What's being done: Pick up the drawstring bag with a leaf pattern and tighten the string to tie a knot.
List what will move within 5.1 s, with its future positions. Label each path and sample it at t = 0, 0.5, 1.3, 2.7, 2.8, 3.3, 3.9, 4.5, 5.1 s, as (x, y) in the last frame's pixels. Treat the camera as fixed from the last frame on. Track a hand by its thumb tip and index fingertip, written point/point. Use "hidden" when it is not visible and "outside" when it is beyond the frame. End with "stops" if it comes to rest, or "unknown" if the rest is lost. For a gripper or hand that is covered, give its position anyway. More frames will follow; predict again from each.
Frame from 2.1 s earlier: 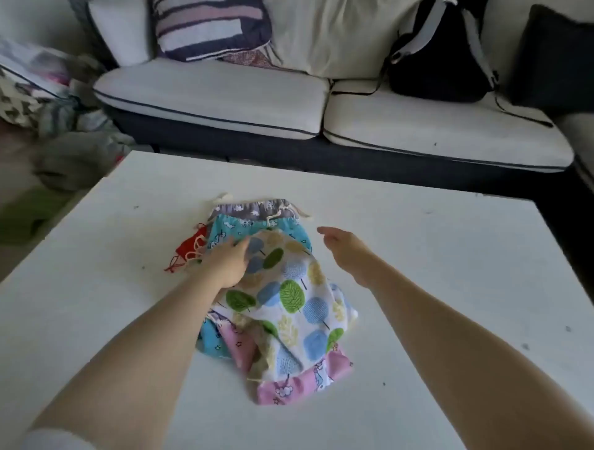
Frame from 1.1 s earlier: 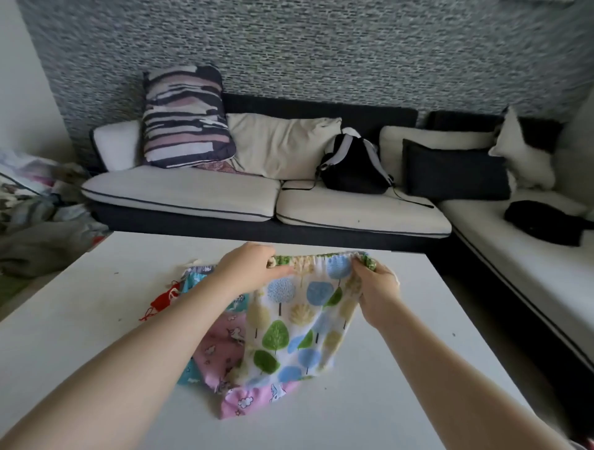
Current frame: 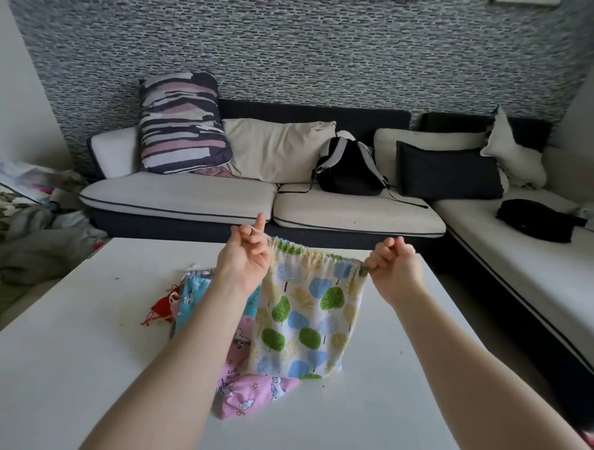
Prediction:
leaf-patterned drawstring bag: (303, 313) (302, 338) (301, 353) (301, 349) (303, 349) (304, 351) (305, 340) (315, 358) (315, 359)
left hand: (237, 224)/(252, 228) (240, 219)/(252, 239) (318, 241)/(328, 262) (321, 264)/(330, 265) (318, 265)/(328, 259) (327, 250)/(337, 250) (269, 254)/(276, 275) (284, 283)/(276, 294) (301, 268)/(310, 264)
right hand: (396, 237)/(389, 246) (379, 244)/(368, 259) (345, 205)/(334, 220) (318, 274)/(317, 273) (324, 269)/(321, 270) (332, 249)/(321, 267) (364, 256)/(370, 257) (352, 270)/(335, 277) (331, 273)/(338, 287)

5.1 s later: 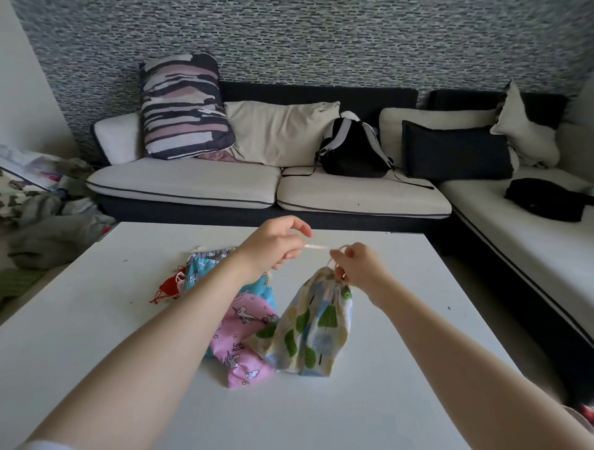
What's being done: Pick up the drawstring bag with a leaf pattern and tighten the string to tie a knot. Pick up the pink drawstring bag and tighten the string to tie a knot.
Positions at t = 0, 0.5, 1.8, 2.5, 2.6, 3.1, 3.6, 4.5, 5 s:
leaf-patterned drawstring bag: (314, 329) (307, 323) (308, 305) (306, 313) (307, 311) (310, 307) (309, 306) (345, 298) (406, 296)
left hand: (299, 243)/(308, 239) (332, 249)/(339, 263) (323, 223)/(319, 246) (316, 247)/(310, 247) (315, 245)/(312, 242) (331, 235)/(314, 243) (298, 230)/(302, 236) (338, 224)/(349, 225) (351, 290)/(359, 291)
right hand: (330, 249)/(336, 263) (322, 231)/(332, 256) (317, 241)/(316, 223) (325, 252)/(324, 247) (319, 249)/(319, 261) (330, 232)/(334, 240) (342, 249)/(345, 262) (344, 251)/(350, 242) (373, 305)/(363, 282)

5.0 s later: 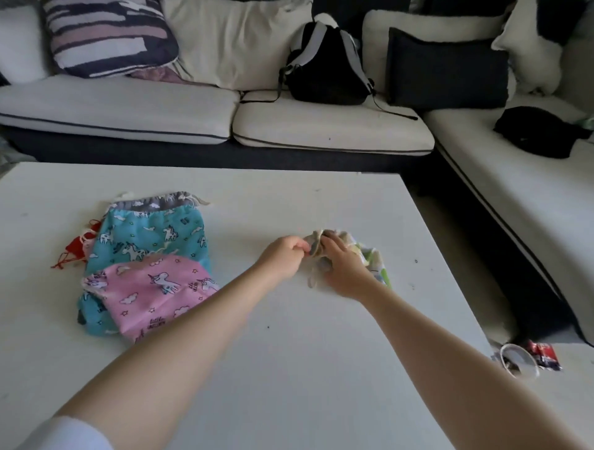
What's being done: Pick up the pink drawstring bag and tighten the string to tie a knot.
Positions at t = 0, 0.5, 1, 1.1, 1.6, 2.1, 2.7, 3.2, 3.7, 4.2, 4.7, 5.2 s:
leaf-patterned drawstring bag: (362, 260) (355, 259) (317, 292) stops
pink unicorn drawstring bag: (156, 297) (156, 297) (153, 312) (141, 315) (81, 335) outside (156, 360) (150, 391) (137, 402) (128, 420) hidden outside
left hand: (298, 251)/(309, 251) (243, 271)/(268, 265) (162, 275)/(150, 265) (164, 269)/(160, 274) (234, 241)/(245, 238) (235, 227)/(242, 169) (217, 218)/(220, 224) (243, 258)/(212, 273) (202, 241)/(191, 242) (160, 201)/(166, 221) (242, 157)/(233, 194) (216, 204)/(227, 229)
right hand: (326, 267)/(317, 239) (320, 266)/(310, 248) (225, 280)/(217, 275) (226, 276)/(216, 268) (244, 235)/(236, 231) (244, 229)/(234, 224) (318, 209)/(318, 201) (330, 223)/(327, 207) (319, 225)/(306, 217) (358, 243)/(333, 236) (224, 191)/(233, 201) (273, 168)/(267, 162)

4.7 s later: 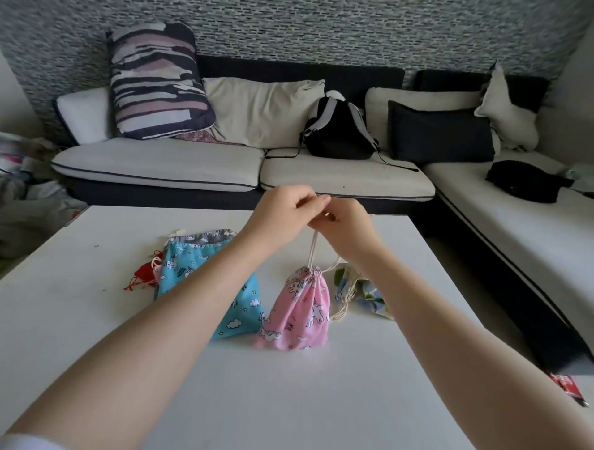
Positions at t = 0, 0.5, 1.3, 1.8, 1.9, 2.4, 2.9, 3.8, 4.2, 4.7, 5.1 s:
pink unicorn drawstring bag: (299, 313) (294, 315) (291, 319) (292, 321) (292, 320) (292, 325) (294, 324) (300, 321) (300, 320) (310, 309) (317, 315)
left hand: (324, 192)/(318, 214) (290, 226)/(301, 242) (305, 248)/(308, 270) (299, 245)/(306, 249) (299, 251)/(304, 250) (290, 251)/(291, 255) (304, 252)/(312, 242) (284, 264)/(278, 278) (294, 262)/(295, 278) (310, 246)/(317, 259) (319, 259)/(327, 273)
right hand: (305, 215)/(309, 222) (334, 201)/(327, 198) (297, 235)/(283, 215) (298, 266)/(295, 267) (301, 259)/(299, 263) (299, 262)/(287, 272) (308, 243)/(296, 251) (353, 248)/(347, 252) (320, 264)/(325, 276) (323, 237)/(326, 264) (311, 252)/(333, 253)

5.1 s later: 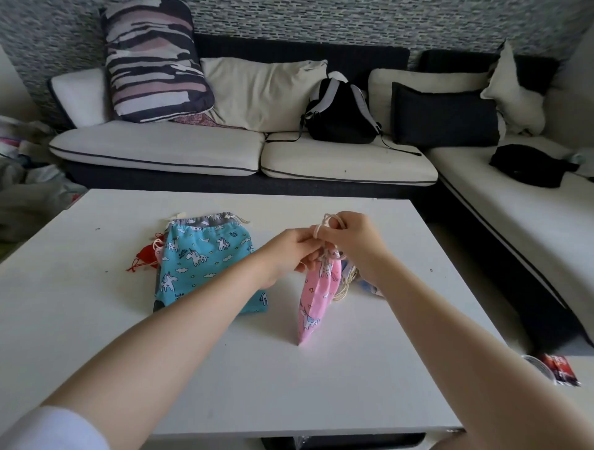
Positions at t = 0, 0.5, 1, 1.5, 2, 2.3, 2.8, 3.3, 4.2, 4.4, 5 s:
pink unicorn drawstring bag: (318, 292) (317, 315) (316, 314) (312, 312) (315, 312) (316, 313) (311, 298) (318, 299) (292, 292) (278, 289) (298, 298)
left hand: (321, 238)/(329, 251) (315, 253)/(315, 268) (323, 244)/(316, 268) (310, 242)/(312, 260) (311, 244)/(305, 260) (313, 244)/(308, 244) (318, 234)/(309, 215) (323, 238)/(307, 255) (277, 236)/(267, 253) (269, 231)/(261, 252) (276, 237)/(276, 239)
right hand: (313, 231)/(335, 231) (329, 207)/(322, 215) (316, 220)/(313, 209) (318, 249)/(317, 247) (314, 249)/(310, 241) (331, 244)/(324, 240) (327, 249)/(327, 250) (330, 245)/(335, 245) (315, 253)/(315, 247) (303, 251)/(303, 246) (319, 253)/(316, 250)

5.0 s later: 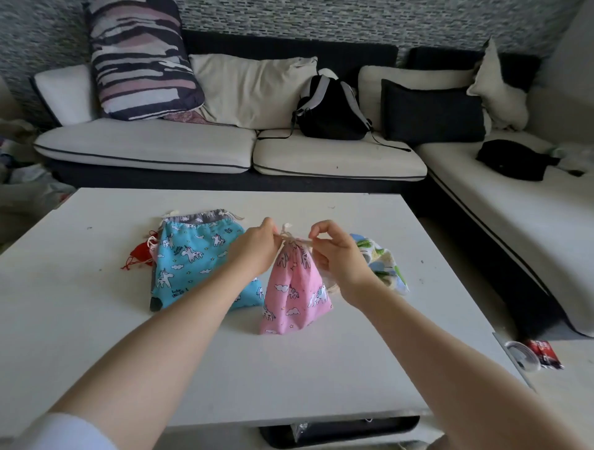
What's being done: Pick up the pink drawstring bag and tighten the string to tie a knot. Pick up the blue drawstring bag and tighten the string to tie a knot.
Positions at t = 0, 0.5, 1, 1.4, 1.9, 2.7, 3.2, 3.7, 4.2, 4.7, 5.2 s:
pink unicorn drawstring bag: (294, 290) (348, 252) (359, 264) (358, 273) stops
blue unicorn drawstring bag: (201, 263) (201, 263) (201, 263) (209, 265) (217, 269) (310, 218) (325, 226) (319, 231) stops
left hand: (272, 231)/(272, 233) (342, 206)/(361, 197) (301, 249)/(300, 240) (224, 245)/(225, 243) (191, 239)/(192, 237) (293, 138)/(308, 169) (291, 161)/(301, 167) (253, 166)/(262, 173) (283, 148)/(279, 161) (324, 101)/(334, 119) (306, 164)/(320, 176)
right hand: (315, 245)/(313, 241) (361, 213)/(350, 206) (333, 277)/(340, 263) (285, 245)/(291, 256) (245, 242)/(233, 240) (343, 165)/(334, 173) (360, 162)/(351, 165) (406, 173)/(403, 171) (370, 152)/(359, 158) (314, 141)/(308, 151) (354, 126)/(358, 124)

